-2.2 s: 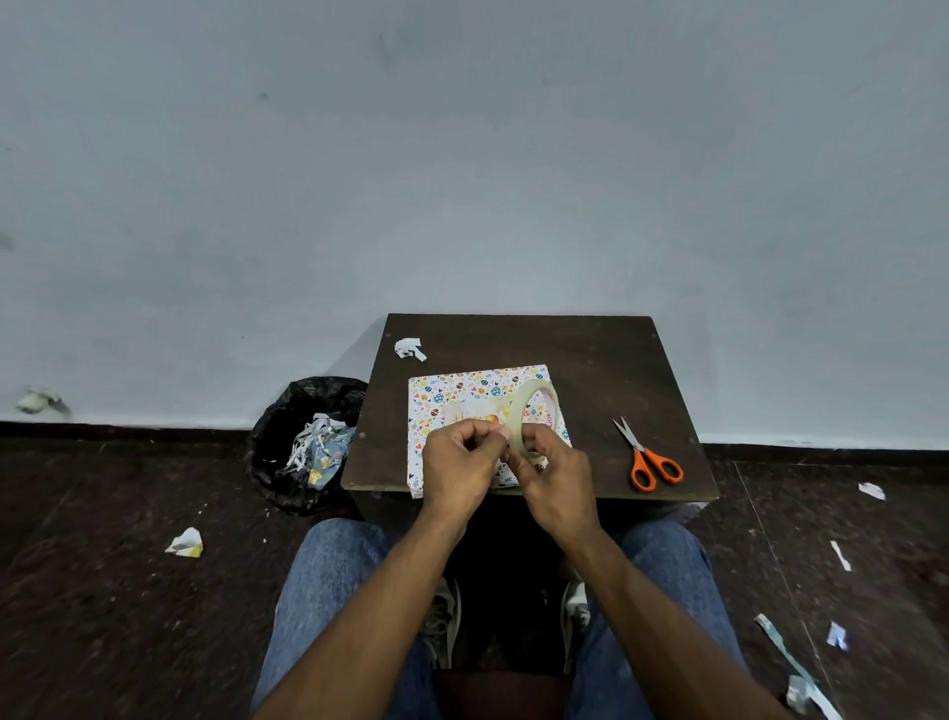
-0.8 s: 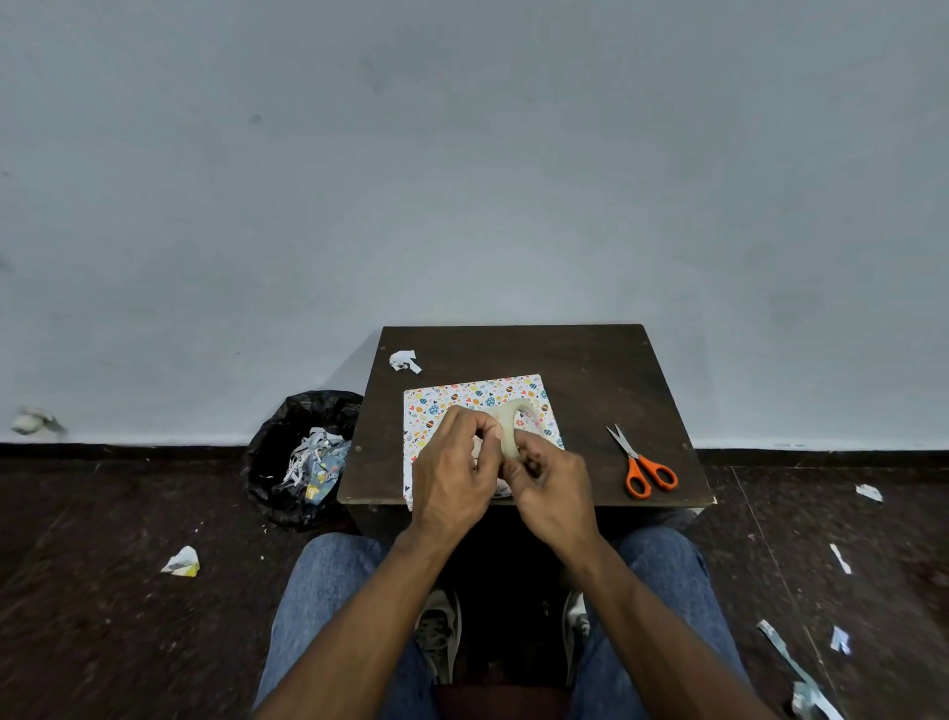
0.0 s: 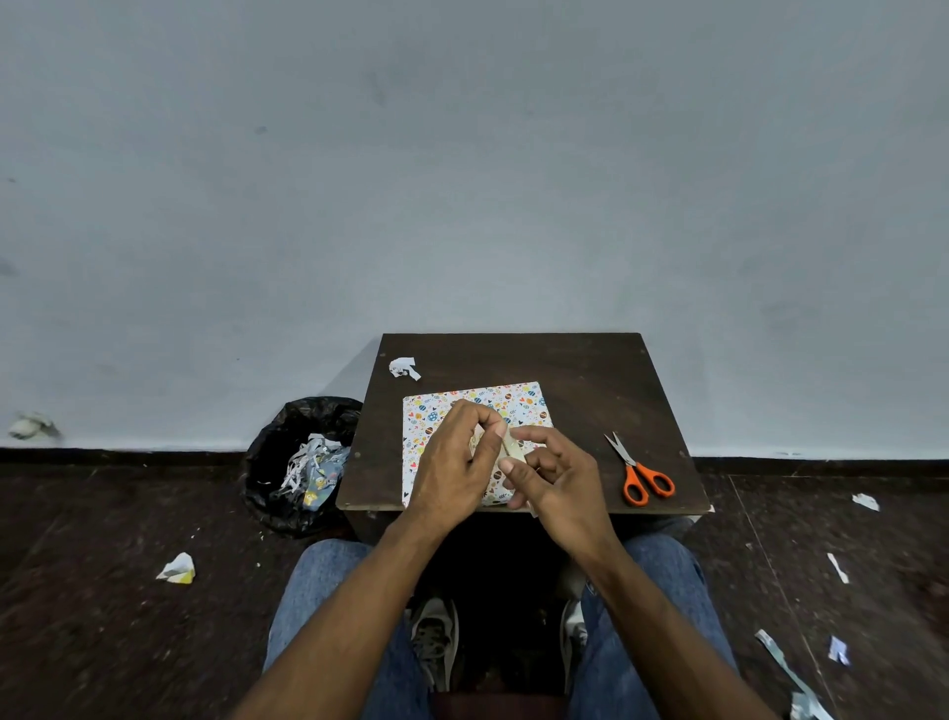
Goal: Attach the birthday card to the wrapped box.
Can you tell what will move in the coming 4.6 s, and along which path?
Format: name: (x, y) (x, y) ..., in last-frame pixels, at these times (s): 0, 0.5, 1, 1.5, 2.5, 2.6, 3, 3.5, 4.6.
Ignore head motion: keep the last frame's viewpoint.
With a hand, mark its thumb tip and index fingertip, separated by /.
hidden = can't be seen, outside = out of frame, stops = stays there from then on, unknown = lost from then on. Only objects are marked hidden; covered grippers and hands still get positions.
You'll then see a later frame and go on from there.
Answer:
roll of clear tape: (512, 453) (522, 476) (519, 476) (525, 480) (529, 484) (529, 486) (532, 495) (534, 525) (533, 525)
left hand: (499, 422)/(500, 432) (505, 453)/(512, 431) (504, 432)/(508, 445) (512, 449)/(513, 447) (518, 459)/(522, 432) (518, 461)/(519, 426) (518, 455)/(513, 424) (520, 435)/(519, 442) (511, 433)/(514, 442)
right hand: (502, 461)/(509, 435) (506, 462)/(514, 439) (502, 468)/(512, 445) (509, 476)/(513, 447) (531, 482)/(524, 443) (530, 488)/(525, 440) (524, 483)/(526, 435) (513, 472)/(511, 440) (512, 470)/(510, 457)

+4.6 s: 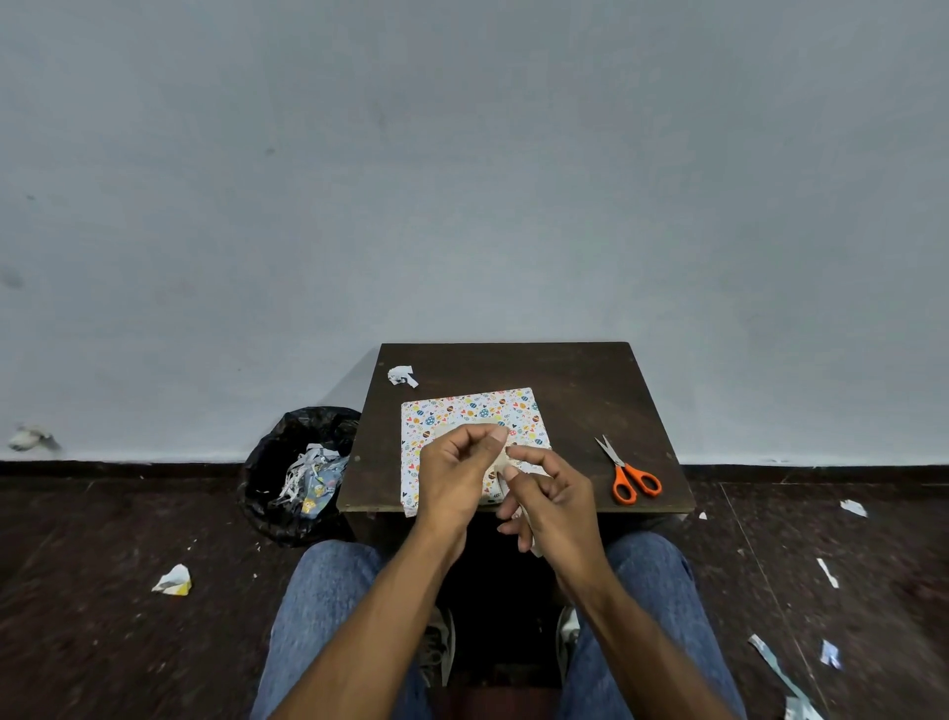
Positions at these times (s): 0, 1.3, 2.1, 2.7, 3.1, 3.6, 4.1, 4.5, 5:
roll of clear tape: (525, 517) (503, 497) (492, 503) (507, 511) (504, 515) (510, 509) (530, 488) (519, 432) (528, 424)
orange-handled scissors: (624, 471) (620, 467) (572, 447) (553, 467) (554, 474) (607, 464) stops
small piece of clear tape: hidden hidden hidden hidden hidden (499, 420) (498, 409) (469, 395) (449, 390)
left hand: (504, 430)/(507, 439) (503, 453)/(514, 409) (493, 437)/(500, 410) (506, 454)/(524, 423) (508, 459)/(521, 422) (506, 464)/(503, 406) (507, 463)/(505, 401) (496, 440)/(467, 386) (499, 426)/(443, 382)
right hand: (505, 465)/(504, 453) (621, 484)/(643, 477) (581, 466)/(592, 470) (561, 491)/(595, 478) (559, 491)/(603, 483) (605, 485)/(647, 487) (556, 468)/(563, 480) (500, 456)/(527, 467) (497, 444)/(518, 461)

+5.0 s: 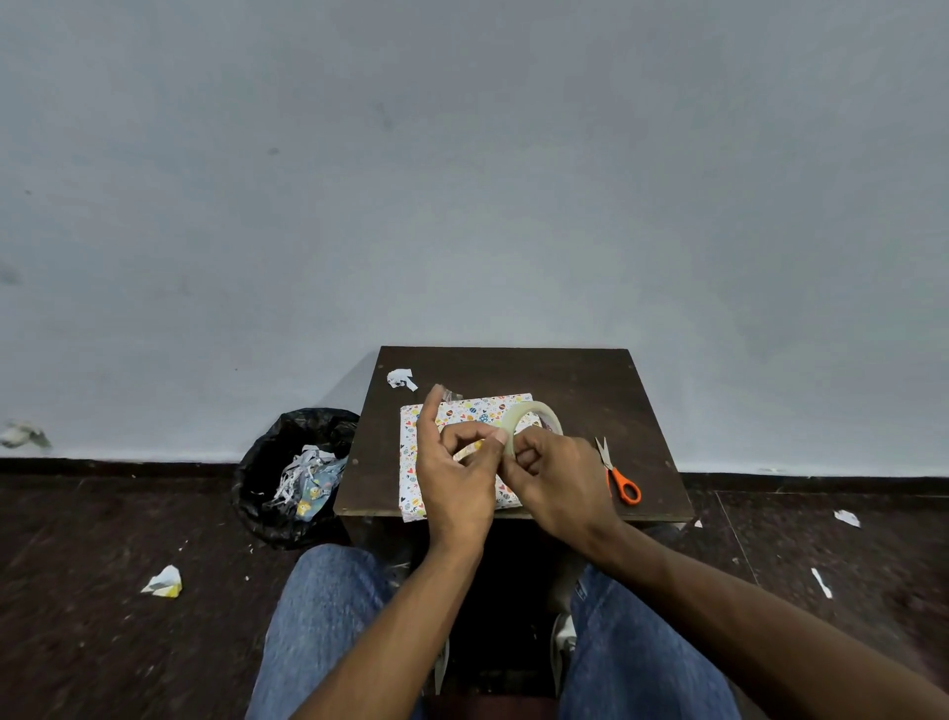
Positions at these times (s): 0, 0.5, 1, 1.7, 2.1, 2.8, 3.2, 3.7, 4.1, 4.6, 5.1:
roll of clear tape: (531, 430) (517, 424) (562, 428) (577, 429) (585, 438) stops
small piece of clear tape: (451, 395) (459, 396) (469, 418) (468, 428) (470, 434) (494, 457) (491, 457) (493, 457) (493, 458) (495, 465) (498, 469)
left hand: (501, 432)/(445, 387) (500, 429)/(459, 389) (495, 453)/(468, 408) (474, 473)/(471, 419) (470, 473)/(468, 421) (472, 502)/(463, 461) (472, 503)/(464, 461) (472, 504)/(462, 462) (475, 504)/(462, 462) stops
right hand: (499, 450)/(519, 467) (487, 462)/(509, 464) (543, 450)/(565, 460) (561, 433)/(561, 441) (465, 430)/(468, 446) (496, 466)/(499, 471) (495, 470)/(495, 475) (493, 473)/(495, 473) (488, 471)/(499, 476) (488, 476)/(509, 491) (500, 483)/(512, 494)

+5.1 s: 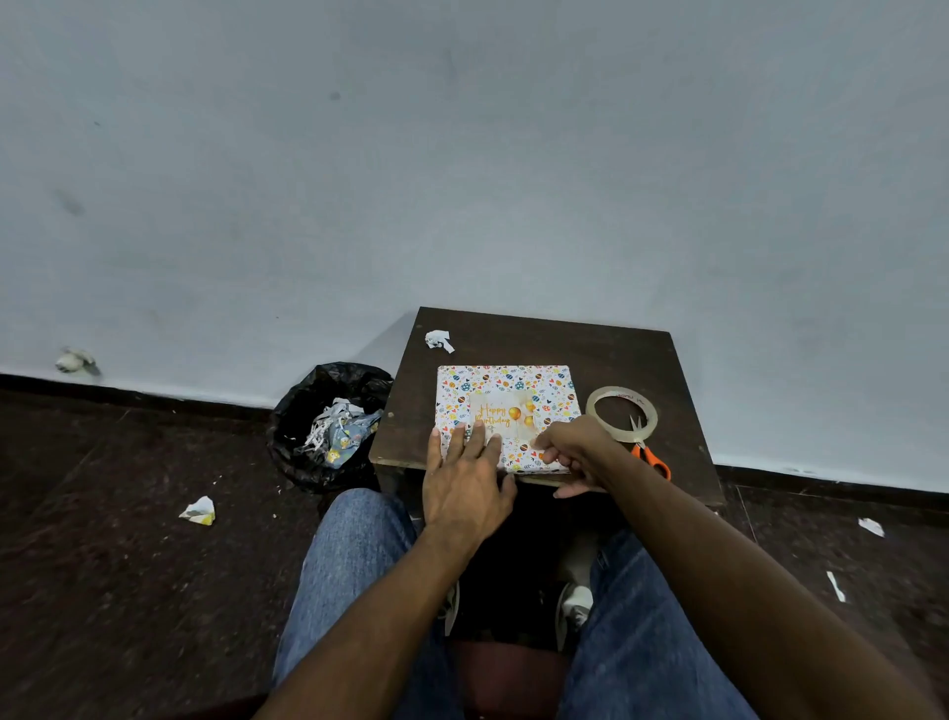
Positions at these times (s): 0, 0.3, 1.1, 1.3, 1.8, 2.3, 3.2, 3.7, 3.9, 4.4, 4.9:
roll of clear tape: (621, 414) (621, 414) (621, 414) (621, 414) (621, 414) (621, 414) (621, 409) (610, 409) (590, 395) (524, 395) (528, 409)
left hand: (513, 467)/(496, 422) (513, 465)/(497, 422) (508, 466)/(496, 424) (508, 465)/(496, 424) (507, 468)/(496, 425) (506, 469)/(496, 427) (494, 467)/(488, 421) (497, 465)/(489, 422) (499, 436)/(487, 419) (507, 401)/(511, 407) (489, 403)/(492, 412)
right hand: (533, 449)/(544, 460) (531, 447)/(543, 460) (536, 449)/(541, 457) (541, 442)/(542, 455) (537, 455)/(528, 422) (530, 453)/(523, 415) (593, 426)/(586, 415) (614, 432)/(614, 430) (586, 410)/(587, 416) (514, 428)/(520, 427) (510, 436)/(519, 437)

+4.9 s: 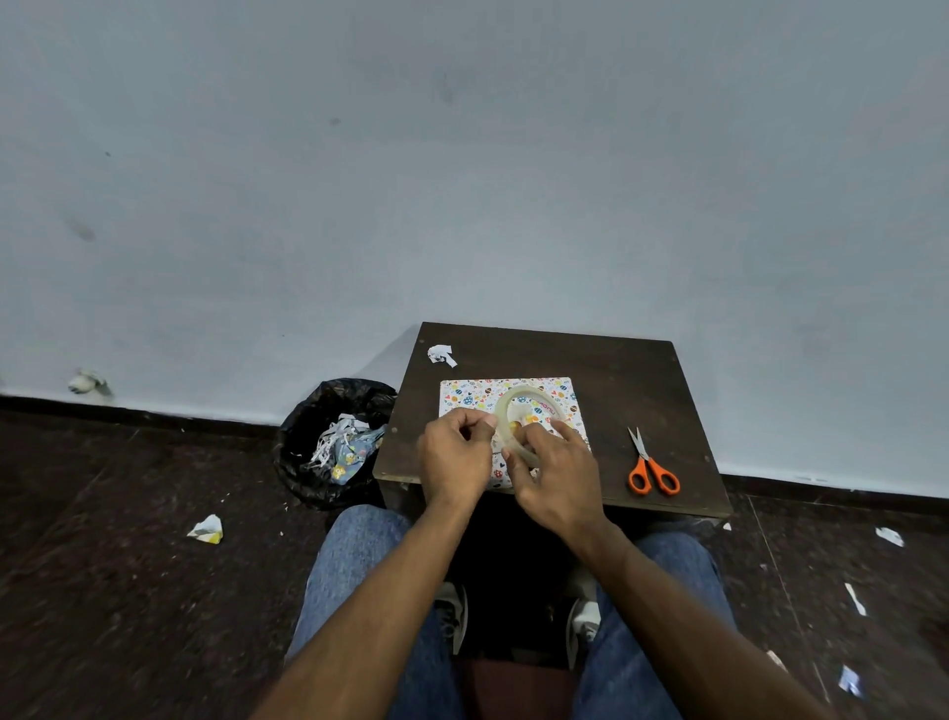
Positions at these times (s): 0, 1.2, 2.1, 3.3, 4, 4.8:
roll of clear tape: (529, 422) (526, 462) (531, 460) (523, 463) (522, 467) (520, 472)
orange-handled scissors: (647, 465) (647, 465) (647, 465) (639, 475) (588, 428) (583, 456)
left hand: (491, 416)/(493, 426) (512, 398)/(514, 405) (524, 431)/(519, 381) (517, 423)/(524, 381) (512, 421)/(526, 383) (518, 421)/(533, 387)
right hand: (512, 449)/(521, 451) (513, 431)/(509, 414) (529, 455)/(527, 411) (640, 488)/(650, 495) (591, 440)/(591, 457) (581, 488)/(591, 490)

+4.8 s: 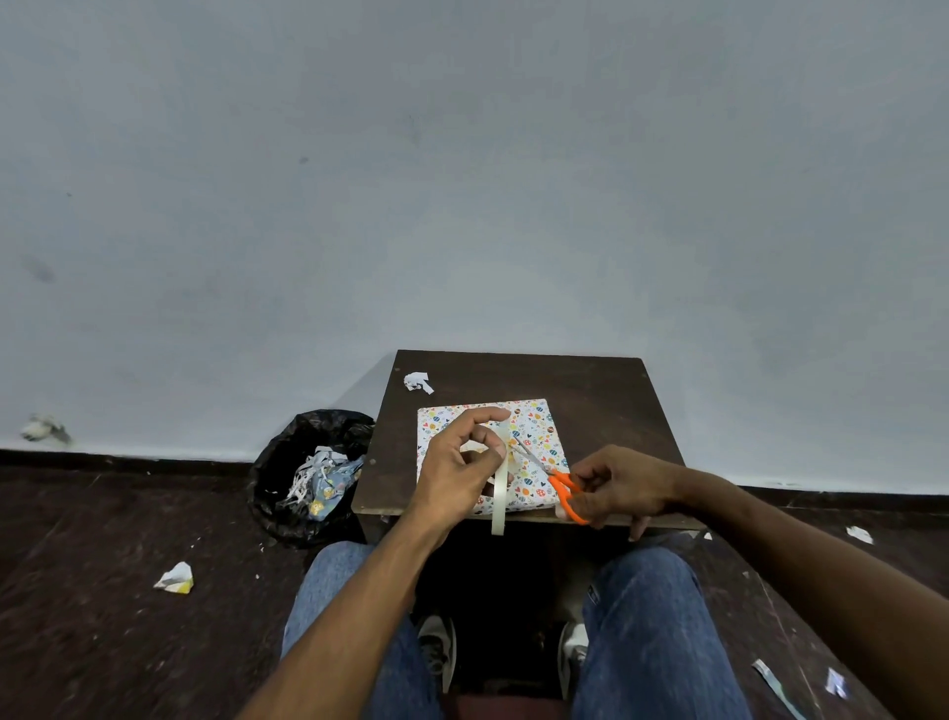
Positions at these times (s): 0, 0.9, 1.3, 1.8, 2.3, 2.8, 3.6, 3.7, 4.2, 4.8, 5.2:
roll of clear tape: (500, 499) (505, 507) (513, 508) (526, 492) (537, 430) (536, 428) (580, 426) (596, 435) (603, 444) (608, 451) (608, 451)
orange-handled scissors: (558, 481) (567, 491) (623, 477) (616, 486) stops
small piece of clear tape: hidden (508, 430) (507, 426) (503, 410) (480, 395) (459, 395) (469, 416) (472, 423) (469, 431) (468, 441) (467, 476)
left hand: (495, 446)/(508, 412) (502, 455)/(512, 418) (509, 455)/(511, 414) (505, 461)/(506, 402) (507, 452)/(481, 390) (507, 431)/(461, 387) (489, 449)/(467, 408) (487, 453)/(470, 415) (472, 471)/(470, 423) (461, 476)/(466, 428) (434, 510)/(454, 471)
right hand: (561, 511)/(570, 511) (560, 516)/(597, 520) (616, 494)/(656, 509) (584, 479)/(602, 492) (508, 456)/(540, 471) (501, 447)/(530, 472) (552, 449)/(566, 449) (576, 454)/(592, 456) (590, 455)/(592, 453) (473, 445)/(475, 455) (476, 479)/(481, 483)

